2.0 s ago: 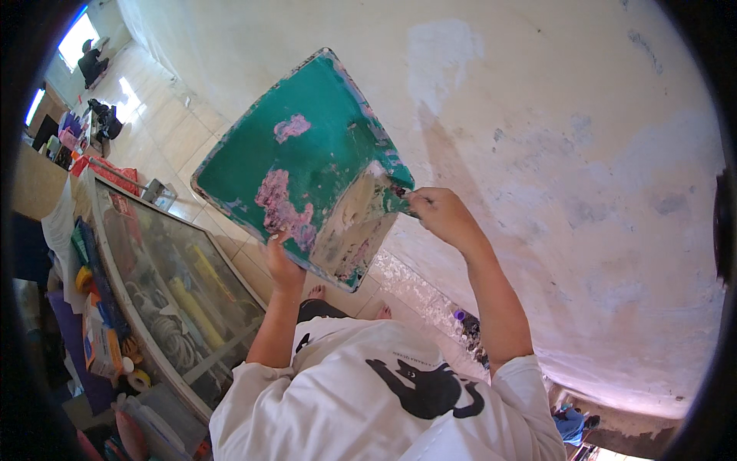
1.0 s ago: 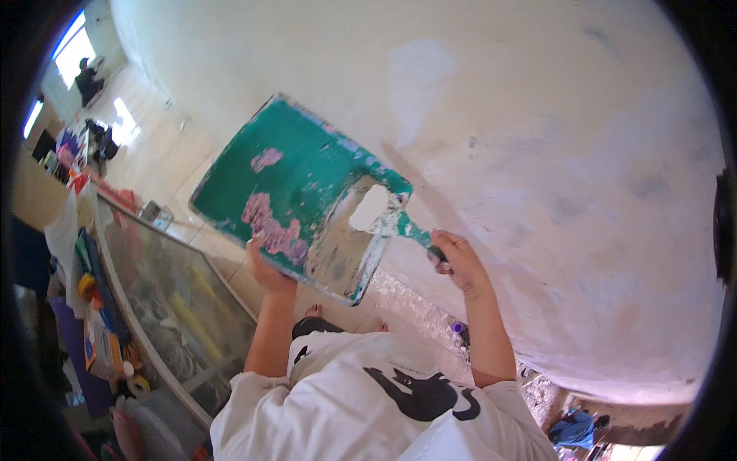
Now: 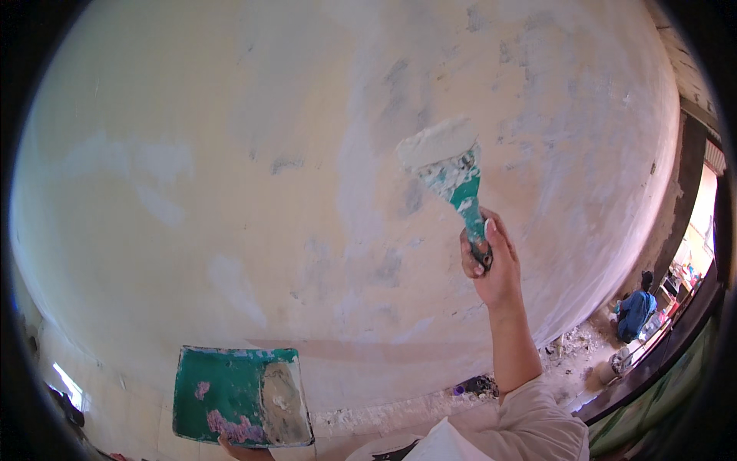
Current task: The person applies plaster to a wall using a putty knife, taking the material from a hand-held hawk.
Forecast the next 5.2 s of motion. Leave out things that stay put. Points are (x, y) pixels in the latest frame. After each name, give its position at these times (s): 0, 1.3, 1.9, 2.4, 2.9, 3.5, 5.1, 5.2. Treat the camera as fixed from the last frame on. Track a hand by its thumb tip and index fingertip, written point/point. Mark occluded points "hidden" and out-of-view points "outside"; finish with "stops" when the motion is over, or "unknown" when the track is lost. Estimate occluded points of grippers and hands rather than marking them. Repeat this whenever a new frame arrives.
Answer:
green putty knife: (461, 190) (495, 61) (480, 52) (463, 91) (441, 94) (455, 79) (425, 142) (437, 111)
right hand: (492, 220)/(472, 209) (485, 95)/(501, 72) (475, 82)/(489, 60) (459, 129)/(474, 102) (435, 132)/(448, 104) (444, 114)/(459, 88) (427, 176)/(434, 146) (436, 153)/(445, 123)

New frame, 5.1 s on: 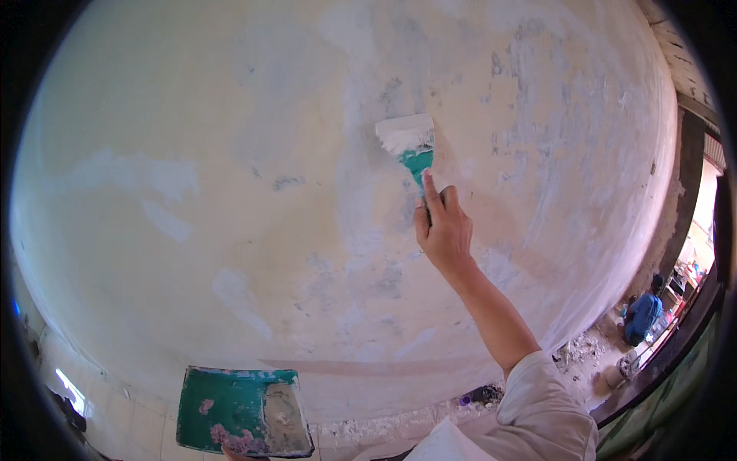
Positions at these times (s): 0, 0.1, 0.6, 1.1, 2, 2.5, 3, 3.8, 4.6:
green putty knife: (416, 164) (426, 131) (402, 213) (312, 395) (286, 399) (296, 393) (293, 399) (309, 366) (431, 143)
left hand: (221, 438)/(220, 427) (220, 440)/(218, 428) (227, 450)/(218, 436) (237, 457)/(233, 442) outside/(243, 451) (238, 455)/(234, 443) (244, 458)/(242, 450) outside/(221, 445) (220, 452)/(216, 435)
right hand: (418, 199)/(425, 167) (428, 175)/(436, 143) (410, 253)/(415, 222) (326, 389)/(324, 387) (291, 394)/(295, 395) (303, 385)/(304, 385) (303, 391)/(299, 393) (337, 364)/(327, 367) (439, 189)/(443, 157)

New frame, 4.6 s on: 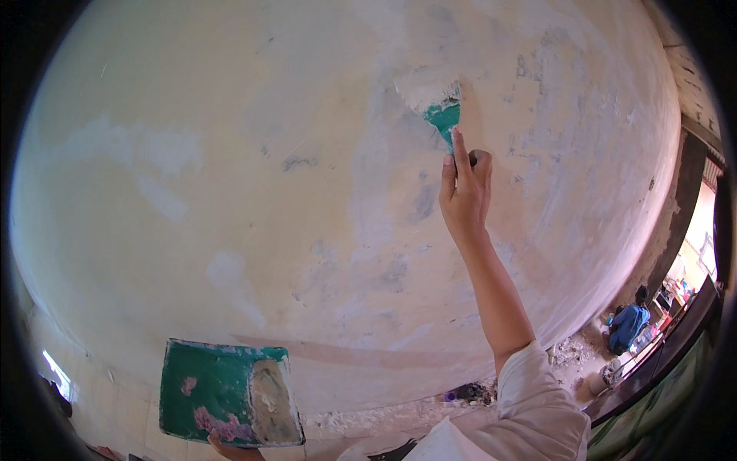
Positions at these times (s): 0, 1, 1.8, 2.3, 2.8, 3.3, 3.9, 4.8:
green putty knife: (443, 119) (428, 148) (430, 170) (415, 172) (449, 98) (464, 94) (451, 68) (427, 137)
right hand: (447, 161)/(453, 132) (427, 189)/(436, 160) (429, 210)/(440, 184) (417, 214)/(424, 185) (447, 143)/(459, 114) (459, 135)/(473, 108) (451, 109)/(460, 83) (425, 182)/(436, 153)

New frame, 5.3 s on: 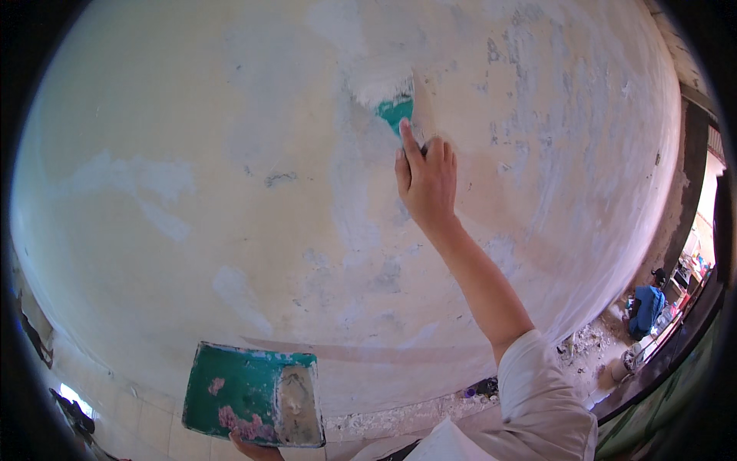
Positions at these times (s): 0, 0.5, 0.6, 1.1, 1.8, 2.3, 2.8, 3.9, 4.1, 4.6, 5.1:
green putty knife: (396, 113) (427, 172) (422, 144) (410, 168) (370, 247) (319, 377) (304, 381) (319, 389) (319, 387) (315, 384) (327, 378)
left hand: (229, 428)/(229, 410) (231, 431)/(230, 412) (229, 431)/(228, 412) (233, 431)/(232, 413) (242, 434)/(235, 414) (251, 438)/(245, 421) (254, 443)/(250, 431) (247, 443)/(243, 429) (248, 442)/(246, 426) (249, 441)/(244, 424) (248, 436)/(242, 420)
right hand: (403, 156)/(406, 123) (427, 209)/(434, 182) (425, 183)/(432, 154) (414, 204)/(419, 177) (382, 276)/(382, 252) (335, 374)/(331, 372) (310, 379)/(312, 374) (331, 376)/(327, 384) (331, 377)/(328, 383) (326, 377)/(321, 380) (347, 374)/(345, 380)

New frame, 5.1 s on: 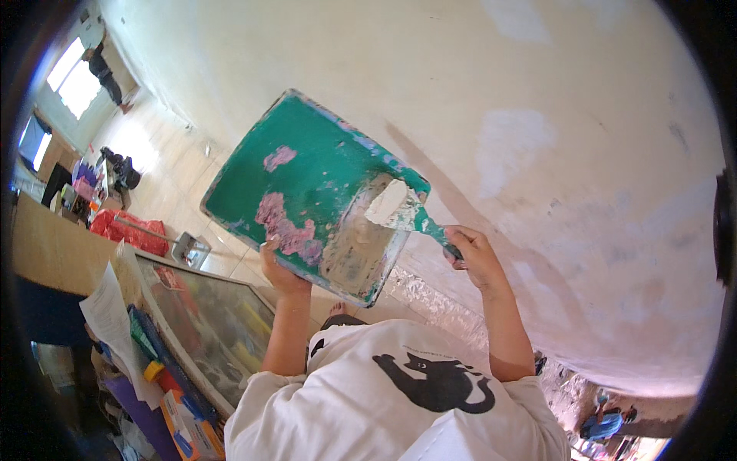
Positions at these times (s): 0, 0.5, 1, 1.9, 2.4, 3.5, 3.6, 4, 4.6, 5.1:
green putty knife: (419, 220) (541, 214) (653, 188) (629, 183) (641, 180) (631, 125) (623, 142) (640, 109) (654, 149) (627, 193)
left hand: (273, 241)/(281, 214) (256, 237)/(267, 215) (261, 236)/(276, 206) (262, 238)/(269, 212) (261, 239)/(266, 215) (258, 236)/(271, 208) stops
right hand: (446, 231)/(436, 235) (559, 254)/(542, 234) (626, 224)/(655, 214) (598, 211)/(628, 199) (610, 210)/(641, 201) (603, 162)/(633, 142) (594, 180)/(623, 160) (613, 153)/(644, 132) (627, 189)/(653, 174) (598, 221)/(628, 209)

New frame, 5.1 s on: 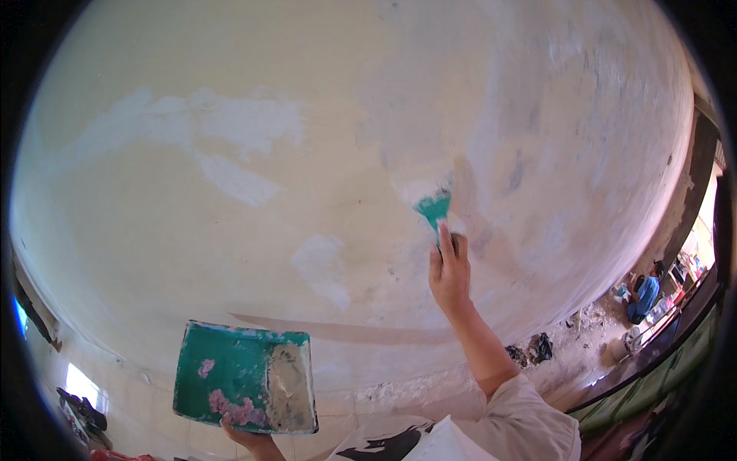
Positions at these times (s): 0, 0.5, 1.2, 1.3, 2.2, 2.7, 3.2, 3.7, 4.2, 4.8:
green putty knife: (434, 209) (425, 221) (323, 361) (320, 363) (300, 364) (307, 358) (310, 367) (357, 342) (470, 282) (417, 262)
left hand: (224, 416)/(220, 393) (228, 417)/(223, 393) (234, 425)/(230, 406) (234, 423)/(230, 405) (239, 422)/(235, 405) (237, 419)/(231, 401) (227, 418)/(223, 398) (223, 414)/(225, 397) (224, 409)/(220, 390) (224, 409)/(219, 391)
right hand: (432, 246)/(441, 219) (431, 259)/(436, 235) (342, 365)/(342, 367) (340, 365)/(339, 366) (307, 359)/(309, 356) (325, 351)/(319, 354) (333, 362)/(328, 369) (386, 346)/(372, 347) (482, 305)/(471, 292) (423, 282)/(433, 267)

